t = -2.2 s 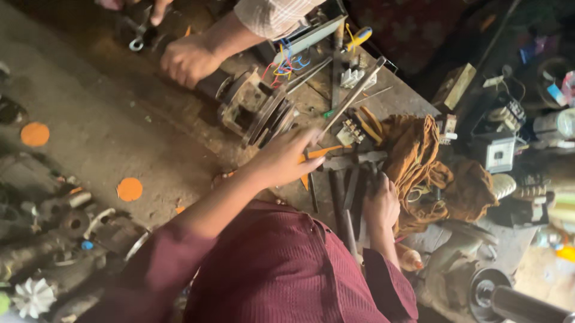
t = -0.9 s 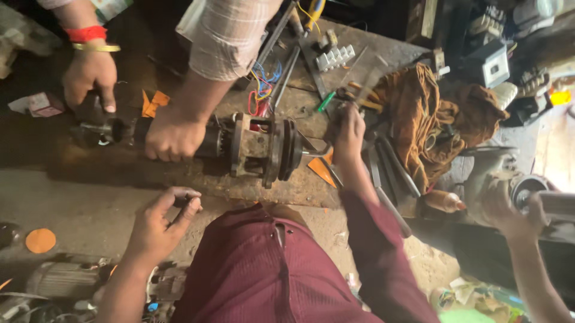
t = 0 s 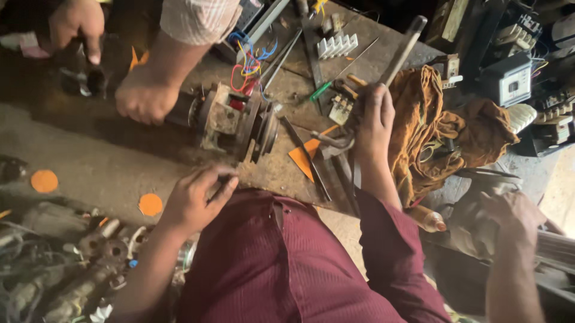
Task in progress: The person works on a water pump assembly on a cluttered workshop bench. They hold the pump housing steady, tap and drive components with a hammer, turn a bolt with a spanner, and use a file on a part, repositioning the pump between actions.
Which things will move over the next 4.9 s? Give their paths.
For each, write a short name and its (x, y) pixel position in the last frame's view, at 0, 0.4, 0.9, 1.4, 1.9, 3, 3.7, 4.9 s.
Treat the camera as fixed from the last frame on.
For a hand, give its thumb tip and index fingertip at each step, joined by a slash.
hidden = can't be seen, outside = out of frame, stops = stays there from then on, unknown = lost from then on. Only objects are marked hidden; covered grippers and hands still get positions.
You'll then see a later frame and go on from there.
L-shaped steel wrench bar: (382, 85) (314, 164) (364, 131) (299, 163) (314, 172) (327, 175) (312, 163) (295, 119)
dark metal socket: (357, 115) hidden hidden hidden hidden hidden (273, 128) (288, 137)
pump rotor and housing assembly: (226, 121) (226, 121) (226, 121) (226, 121) (226, 121) (214, 116) (219, 117) (219, 117)
left hand: (236, 182)/(234, 173) (310, 176)/(301, 148) (322, 209)/(318, 185) (174, 162)/(181, 157) (174, 160)/(179, 155) (278, 134)/(279, 116) (266, 132)/(272, 123) (226, 187)/(227, 177)
right hand: (373, 91)/(357, 97) (327, 164)/(323, 150) (336, 159)/(343, 137) (295, 189)/(308, 169) (294, 186)/(311, 173) (321, 205)/(337, 182) (317, 194)/(325, 169) (285, 144)/(285, 133)

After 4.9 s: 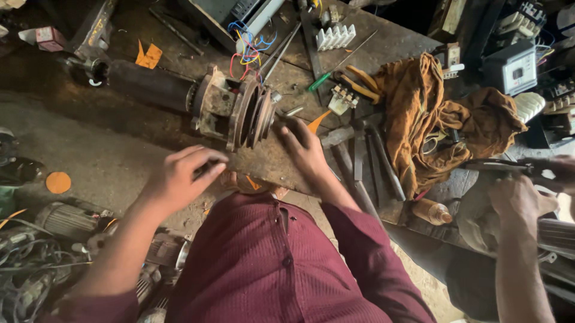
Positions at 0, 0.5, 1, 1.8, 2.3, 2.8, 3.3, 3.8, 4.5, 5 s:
dark metal socket: (287, 127) (287, 121) (288, 122) (287, 120) (286, 123) (288, 123) (289, 124) (286, 120) (361, 142) (355, 130)
left hand: (222, 167)/(223, 158) (204, 188)/(204, 178) (199, 190)/(197, 182) (188, 194)/(185, 186) (196, 186)/(194, 177) (188, 194)/(187, 187) (189, 193)/(187, 186) (207, 189)/(206, 180) (214, 186)/(213, 179) (198, 171)/(198, 167)
right hand: (284, 133)/(284, 122) (271, 125)/(274, 115) (274, 128)/(277, 117) (274, 130)/(275, 116) (272, 129)/(274, 117) (276, 131)/(279, 119) (277, 129)/(282, 122) (269, 132)/(271, 121) (345, 148)/(357, 143) (347, 127)/(355, 120)

